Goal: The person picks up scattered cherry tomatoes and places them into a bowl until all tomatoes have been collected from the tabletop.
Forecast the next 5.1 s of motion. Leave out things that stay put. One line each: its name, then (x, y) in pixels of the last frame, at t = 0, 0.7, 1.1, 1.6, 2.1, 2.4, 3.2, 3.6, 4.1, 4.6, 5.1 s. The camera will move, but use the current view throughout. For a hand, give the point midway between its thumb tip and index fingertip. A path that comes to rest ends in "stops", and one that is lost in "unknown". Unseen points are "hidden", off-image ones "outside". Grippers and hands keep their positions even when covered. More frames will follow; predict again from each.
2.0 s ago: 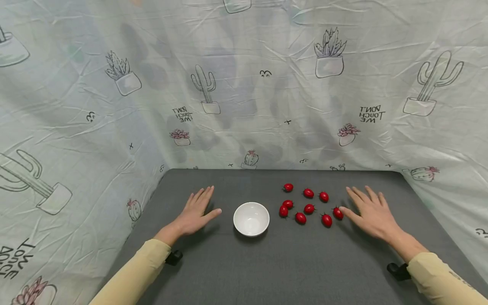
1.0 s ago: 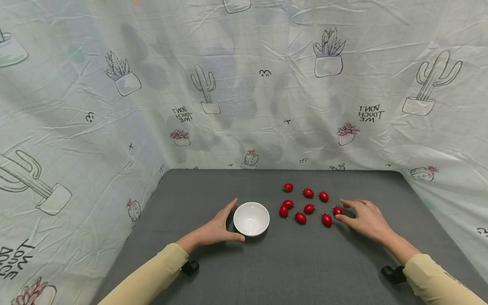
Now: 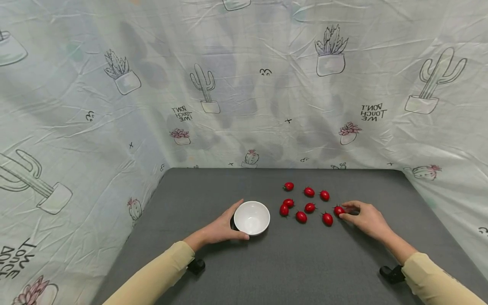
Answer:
red cherry tomato: (339, 211) (338, 210) (337, 209) (338, 206) (324, 195) (305, 194) (270, 203) (257, 211) (252, 220) (251, 225) (251, 225)
right hand: (340, 213) (339, 212) (337, 211) (338, 208) (323, 197) (305, 196) (268, 205) (255, 213) (249, 223) (248, 222) (259, 215)

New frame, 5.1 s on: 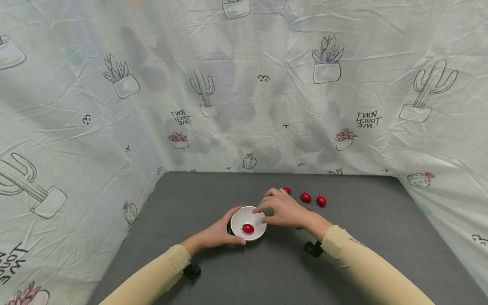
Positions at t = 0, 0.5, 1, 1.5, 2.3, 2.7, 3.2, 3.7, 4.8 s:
right hand: (255, 219) (284, 204) (313, 192) (323, 193) (323, 199) stops

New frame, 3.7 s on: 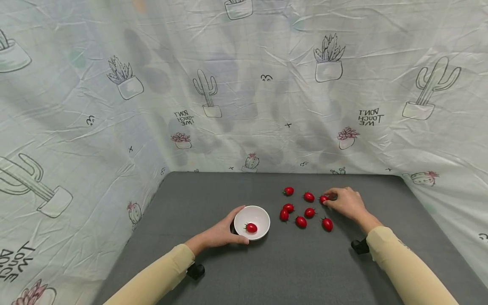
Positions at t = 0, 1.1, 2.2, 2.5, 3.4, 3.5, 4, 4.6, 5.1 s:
red cherry tomato: (324, 200) (324, 198) (299, 194) (290, 196) (266, 205) (263, 207) (257, 211) (255, 215) (256, 224)
right hand: (323, 199) (325, 198) (298, 195) (289, 198) (264, 207) (262, 209) (256, 213) (253, 216) (257, 213)

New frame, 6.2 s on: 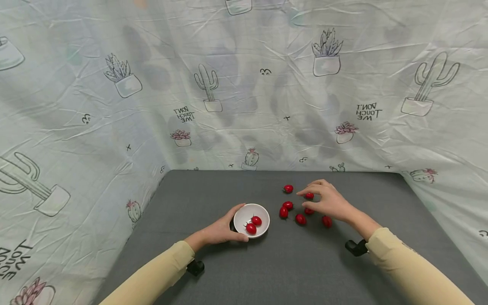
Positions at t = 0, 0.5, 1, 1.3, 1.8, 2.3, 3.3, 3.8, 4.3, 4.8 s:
red cherry tomato: (326, 221) (326, 221) (326, 221) (326, 221) (326, 220) (327, 220) (327, 219) (326, 217) (322, 212) (312, 207)
right hand: (299, 201) (320, 208) (326, 213) (327, 217) (325, 220) (326, 221) (326, 222) (326, 219) (321, 216) (311, 211)

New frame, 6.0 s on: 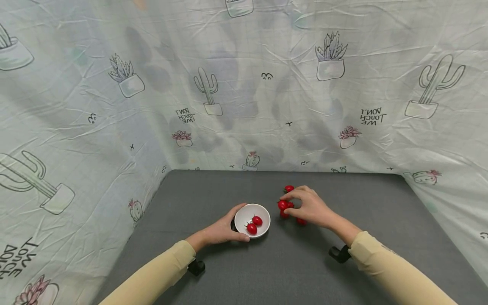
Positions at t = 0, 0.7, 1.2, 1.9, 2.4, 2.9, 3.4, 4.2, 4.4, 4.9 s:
red cherry tomato: (283, 204) (267, 208) (256, 209) (252, 209) (249, 221) stops
right hand: (281, 207) (264, 211) (254, 211) (249, 211) (249, 211) (253, 208) (267, 201) (300, 191) (306, 189) (310, 192)

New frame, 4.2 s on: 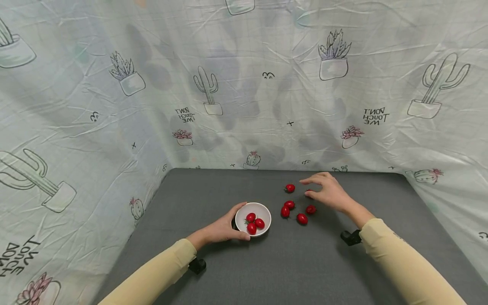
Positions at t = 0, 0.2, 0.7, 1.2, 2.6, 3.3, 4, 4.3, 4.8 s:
red cherry tomato: (310, 194) (310, 194) (310, 194) (310, 193) (311, 195) (309, 191) (297, 193) (291, 194) (280, 198)
right hand: (302, 189) (308, 187) (311, 190) (309, 192) (310, 195) (308, 193) (296, 195) (289, 196) (279, 200)

